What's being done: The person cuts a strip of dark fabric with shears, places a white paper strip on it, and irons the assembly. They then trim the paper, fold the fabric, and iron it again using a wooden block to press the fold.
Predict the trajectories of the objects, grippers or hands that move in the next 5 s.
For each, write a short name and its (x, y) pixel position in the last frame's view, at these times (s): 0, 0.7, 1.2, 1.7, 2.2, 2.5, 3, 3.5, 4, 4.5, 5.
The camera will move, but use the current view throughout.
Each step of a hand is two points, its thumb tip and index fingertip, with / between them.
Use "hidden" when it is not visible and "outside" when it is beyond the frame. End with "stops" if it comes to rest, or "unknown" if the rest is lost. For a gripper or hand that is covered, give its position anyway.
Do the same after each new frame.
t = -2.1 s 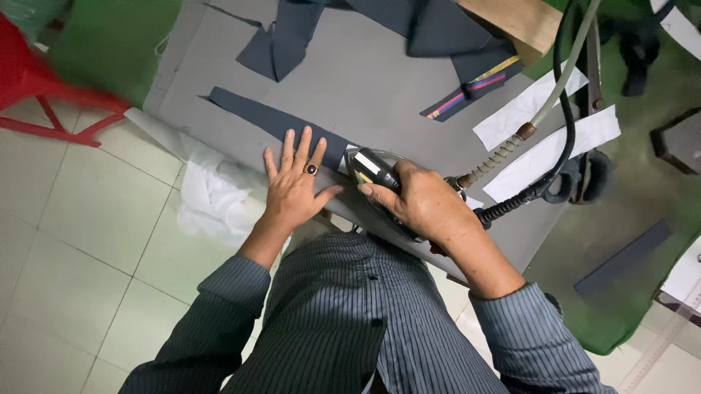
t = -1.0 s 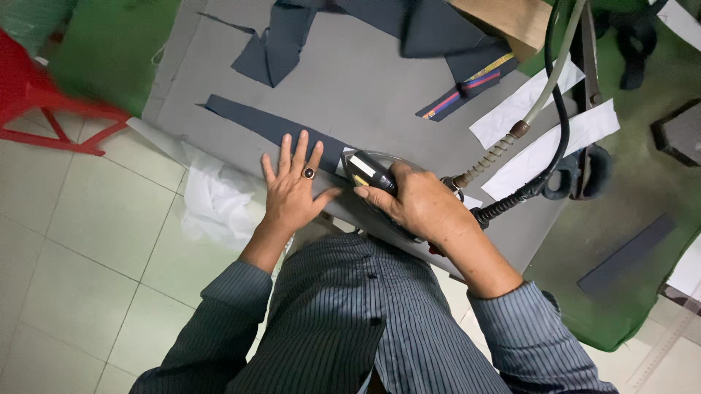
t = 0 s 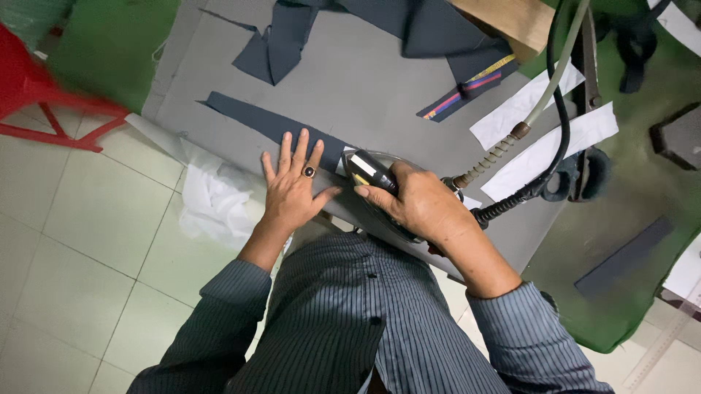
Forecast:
steam iron: (383, 187) (383, 187) (384, 187) (384, 187) (384, 187) (385, 187) (383, 187) (364, 173) (423, 207) (448, 219) (413, 202)
left hand: (339, 191)/(321, 143) (339, 191)/(321, 143) (339, 191)/(322, 142) (341, 191)/(322, 143) (340, 191)/(322, 142) (341, 191)/(322, 142) (342, 191)/(322, 142) (328, 175)/(312, 137) (373, 205)/(366, 157) (371, 202)/(367, 160) (351, 190)/(337, 147)
right hand: (361, 189)/(389, 186) (361, 188)/(389, 187) (363, 189)/(390, 187) (362, 190)/(390, 186) (361, 190)/(389, 187) (360, 189)/(389, 187) (361, 190)/(390, 187) (341, 175)/(369, 171) (404, 213)/(428, 210) (432, 231)/(457, 228) (393, 205)/(419, 202)

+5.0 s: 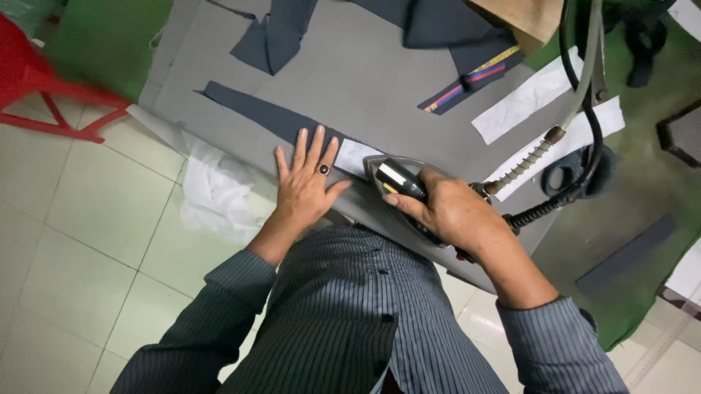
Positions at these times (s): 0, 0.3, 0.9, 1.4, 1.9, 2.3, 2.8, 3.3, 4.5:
steam iron: (411, 196) (396, 187) (380, 176) stops
left hand: (349, 183)/(336, 139) (345, 183)/(327, 138) (343, 180)/(328, 139) (344, 182)/(328, 140) (339, 180)/(328, 139) (327, 178)/(327, 140) stops
right hand: (389, 198)/(417, 196) (374, 187)/(403, 185) (361, 178)/(389, 175) (354, 174)/(384, 172) stops

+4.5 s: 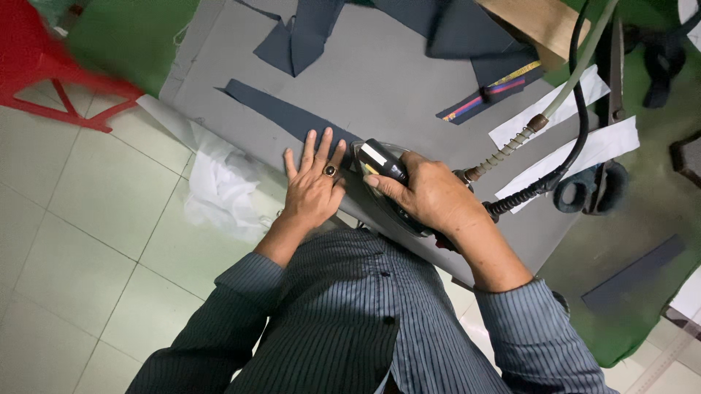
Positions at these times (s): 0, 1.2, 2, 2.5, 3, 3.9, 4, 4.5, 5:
steam iron: (394, 180) (395, 179) (396, 179) (398, 205) (381, 188) (381, 163) (380, 160) (393, 162) (428, 181)
left hand: (342, 182)/(344, 144) (341, 183)/(345, 144) (341, 182)/(344, 145) (342, 182)/(343, 144) (341, 178)/(344, 139) (339, 174)/(349, 141) (339, 174)/(348, 141) (355, 188)/(370, 150) (369, 203)/(379, 165)
right hand: (371, 177)/(399, 175) (371, 176)/(398, 176) (370, 177)/(398, 176) (368, 213)/(396, 213) (351, 187)/(379, 196) (381, 132)/(401, 161) (381, 129)/(399, 158) (394, 127)/(411, 156) (437, 148)/(445, 178)

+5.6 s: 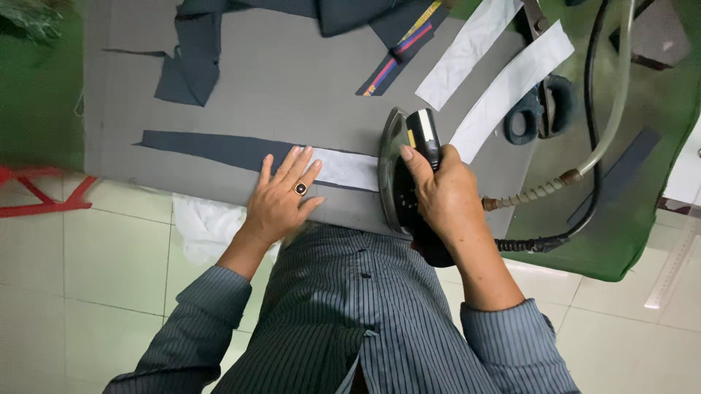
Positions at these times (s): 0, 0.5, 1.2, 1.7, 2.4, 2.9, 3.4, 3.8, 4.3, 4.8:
steam iron: (413, 177) (423, 189) (389, 184) (390, 178) (446, 199) (397, 183) (347, 171) (343, 176) (408, 187) (472, 227)
wooden block: hidden hidden hidden hidden (345, 148) (227, 155) (196, 150) (198, 151) (285, 170) (355, 175)
left hand: (325, 201)/(321, 163) (325, 202)/(321, 162) (317, 192)/(301, 152) unknown
right hand: (410, 149)/(431, 169) (410, 190)/(438, 191) (369, 200)/(397, 186) (376, 174)/(405, 183) (439, 199)/(462, 202) (374, 206)/(406, 190) (331, 195)/(351, 177) (328, 198)/(346, 184) (406, 201)/(428, 191) (459, 235)/(484, 234)

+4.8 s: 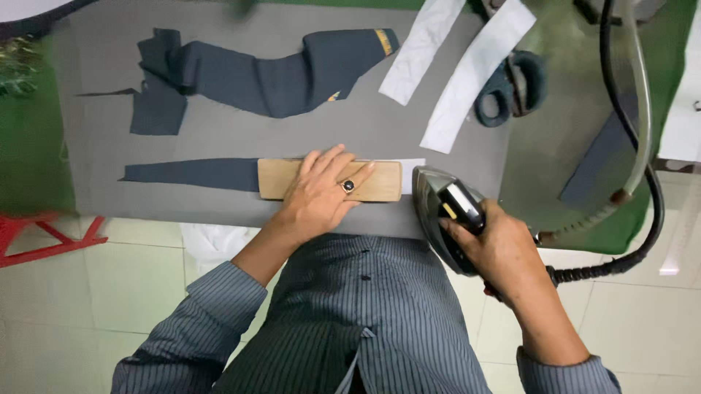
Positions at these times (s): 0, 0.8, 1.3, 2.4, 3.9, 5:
steam iron: (453, 217) outside outside stops
dark fabric strip with white backing: (250, 175) (250, 175) (250, 175) (250, 175) (355, 176) (372, 177)
wooden block: (330, 181) (392, 178) (394, 178) (156, 105) stops
tailor's shears: (506, 68) (506, 68) (506, 68) (493, 272) (406, 289) (499, 270)
short white paper strip: (421, 49) (421, 49) (421, 49) (421, 49) (421, 49) (436, 31)
left hand: (359, 203)/(375, 165) (425, 199)/(442, 155) (423, 189)/(442, 155) (248, 187)/(247, 178) (369, 234)/(373, 187) (412, 70)/(418, 59)
right hand: (437, 227)/(464, 223) outside outside (476, 308)/(483, 313) (395, 335)/(393, 314) (484, 299)/(486, 276)

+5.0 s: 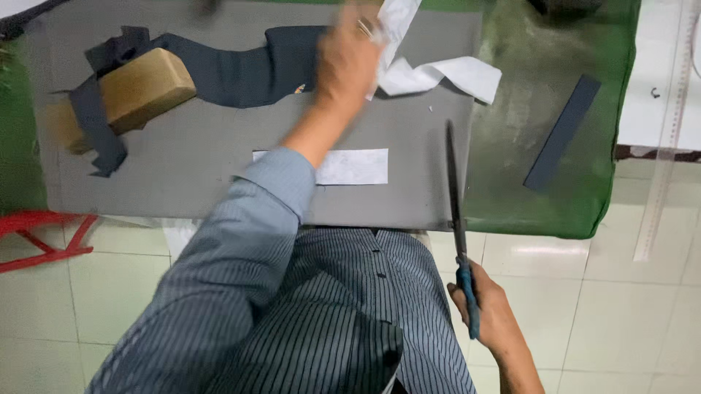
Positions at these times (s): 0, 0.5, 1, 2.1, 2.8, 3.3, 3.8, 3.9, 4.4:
dark fabric strip with white backing: (340, 167) (322, 168) (320, 161) (298, 159) (294, 165) (294, 168) (296, 168) stops
tailor's shears: (461, 252) (446, 117) (411, 114) (435, 103) (441, 250) (404, 232) (395, 225) (391, 224) (370, 215)
short white paper strip: (394, 24) (379, 37) stops
left hand: (372, 61)/(377, 50) (358, 191)/(357, 179) (307, 136)/(306, 131) (338, 194)/(339, 199) (342, 199)/(348, 204) (345, 200)/(342, 214) (346, 201)/(333, 220) stops
right hand: (452, 286)/(455, 264) (450, 176)/(475, 142) (338, 222)/(359, 160) (463, 175)/(470, 121) (493, 296)/(493, 297) (447, 277)/(457, 271) (438, 266)/(444, 259) (430, 266)/(438, 259) (406, 255)/(408, 250)

